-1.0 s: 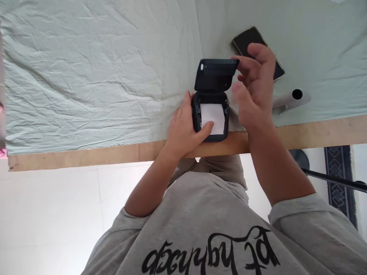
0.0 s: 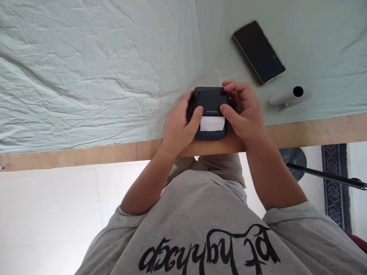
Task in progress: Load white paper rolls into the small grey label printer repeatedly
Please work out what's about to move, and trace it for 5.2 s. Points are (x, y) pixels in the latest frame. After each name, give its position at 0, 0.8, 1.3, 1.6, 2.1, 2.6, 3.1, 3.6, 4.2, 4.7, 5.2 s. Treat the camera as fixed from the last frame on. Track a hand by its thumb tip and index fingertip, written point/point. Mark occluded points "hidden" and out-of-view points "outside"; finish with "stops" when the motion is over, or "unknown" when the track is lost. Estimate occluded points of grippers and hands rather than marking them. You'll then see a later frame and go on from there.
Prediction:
thick white paper roll: (212, 123) (212, 123) (212, 123) (212, 123) (212, 123) (212, 123) (209, 110) (227, 87) (255, 91) stops
thin white paper roll with black core: (289, 96) (289, 96) (289, 96) (289, 96) (289, 96) (289, 96) (289, 96) (289, 96) (289, 96) (289, 96) (279, 105)
left hand: (204, 106)/(198, 91) (212, 146)/(194, 104) (214, 143)/(194, 102) (213, 144)/(194, 102) (212, 142)/(193, 104) (190, 128)/(181, 112) (184, 122)/(182, 136) (171, 123)/(180, 126) (180, 137)/(187, 142) stops
right hand: (218, 108)/(221, 91) (224, 110)/(223, 89) (223, 111)/(224, 89) (221, 110)/(224, 88) (222, 111)/(228, 84) (229, 90)/(245, 65) (214, 105)/(212, 99) (233, 96)/(231, 71) (242, 98)/(253, 85) (283, 98)/(315, 70) (253, 112)/(276, 92)

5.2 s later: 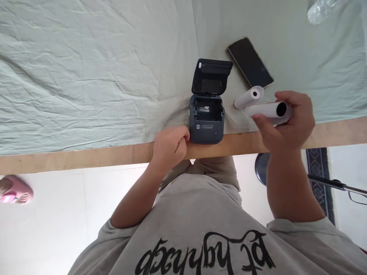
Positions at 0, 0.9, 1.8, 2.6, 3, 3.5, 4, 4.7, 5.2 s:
small grey label printer: (207, 115) (207, 115) (207, 115) (205, 120) (207, 127) (207, 118) stops
thin white paper roll with black core: (270, 112) (209, 114) (204, 106) (206, 120) (209, 129) stops
left hand: (179, 139)/(185, 145) (179, 133)/(186, 136) (184, 133)/(187, 138) (204, 48)/(207, 61) (233, 90)/(225, 97) (231, 75)/(227, 89) (200, 130)/(196, 107) (206, 146)/(193, 108) (207, 145)/(190, 109)
right hand: (247, 118)/(266, 100) (216, 115)/(214, 111) (212, 107)/(210, 110) (213, 136)/(206, 133) (216, 136)/(208, 136) (226, 127)/(232, 134) (230, 122)/(226, 127) (228, 123)/(225, 125) (226, 124)/(224, 129)

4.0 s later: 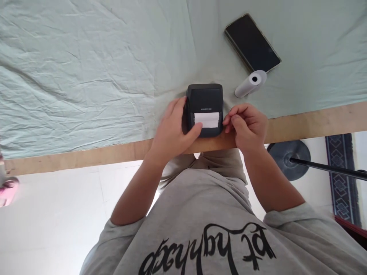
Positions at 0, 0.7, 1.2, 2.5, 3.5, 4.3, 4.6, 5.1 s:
thin white paper roll with black core: (206, 119) (206, 119) (206, 119) (206, 119) (206, 108) (265, 89) (291, 81) (297, 79)
left hand: (198, 123)/(192, 100) (207, 139)/(190, 101) (208, 139)/(188, 102) (203, 134)/(188, 102) (188, 127)/(187, 103) (183, 128)/(186, 104) (184, 127)/(186, 104) (185, 125)/(188, 104)
right hand: (229, 113)/(226, 118) (227, 113)/(225, 116) (224, 115)/(224, 121) (218, 116)/(223, 96) (209, 107)/(202, 99) unknown

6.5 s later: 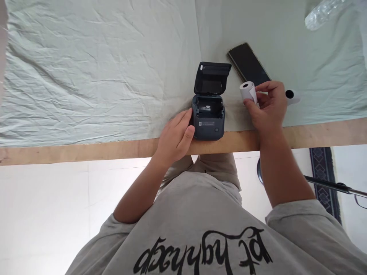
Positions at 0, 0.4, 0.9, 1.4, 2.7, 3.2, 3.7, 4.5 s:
thick white paper roll: (249, 94) (215, 102) (210, 112) (210, 116) (210, 123) stops
left hand: (193, 125)/(195, 109) (194, 126)/(196, 109) (193, 117)/(195, 104) (195, 46)/(208, 57) (216, 58)/(211, 69) (202, 126)/(195, 109) (207, 143)/(194, 107) (203, 133)/(192, 108)
right hand: (242, 100)/(256, 90) (215, 107)/(215, 106) (215, 116)/(213, 119) (217, 132)/(209, 129) (226, 125)/(233, 128) (226, 123)/(229, 128) (226, 125)/(225, 108) (222, 119)/(228, 106)

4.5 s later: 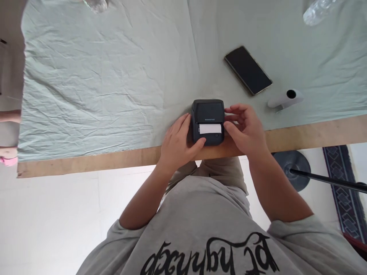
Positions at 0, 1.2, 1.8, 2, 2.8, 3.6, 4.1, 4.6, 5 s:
thick white paper roll: (210, 128) (209, 119) (249, 103) (245, 100) (241, 102) stops
thin white paper roll with black core: (284, 99) (284, 99) (284, 99) (284, 99) (286, 97) (213, 108) (207, 104) (209, 118) (210, 120)
left hand: (204, 138)/(192, 114) (192, 135)/(192, 114) (191, 136)/(193, 115) (191, 137)/(193, 115) (193, 136)/(194, 115) (194, 136)/(194, 115) (193, 136)/(193, 115) (190, 132)/(193, 114) (205, 78)/(200, 67)
right hand: (222, 124)/(227, 111) (212, 119)/(209, 111) (234, 106)/(246, 104) (232, 105)/(242, 98) (265, 102)/(283, 87) (213, 113)/(204, 100) (209, 108)/(210, 108) (212, 127)/(208, 128) (215, 138)/(207, 132)

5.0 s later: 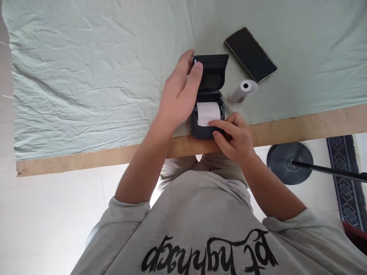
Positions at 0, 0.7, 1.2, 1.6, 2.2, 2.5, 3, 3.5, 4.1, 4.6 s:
small grey label printer: (208, 112) (209, 121) (208, 114) (208, 114) (207, 114) (207, 114) (208, 114) (206, 111) stops
thin white paper roll with black core: (209, 112) (210, 123) (209, 122) (209, 122) (209, 122) (209, 122) (209, 122) (209, 122) (215, 92) (291, 86)
left hand: (201, 63)/(196, 53) (242, 75)/(220, 92) (235, 64)/(219, 75) (190, 118)/(185, 108) (209, 141)/(190, 106) (207, 141)/(192, 106) (206, 137)/(191, 105) (204, 132)/(190, 106) stops
right hand: (214, 131)/(206, 126) (216, 130)/(207, 129) (219, 129)/(219, 125) (228, 119)/(226, 120) (225, 116)/(216, 104) (224, 118)/(214, 106) (224, 113)/(218, 102) (222, 87)/(219, 80) (221, 98)/(214, 82) (265, 91)/(276, 87)

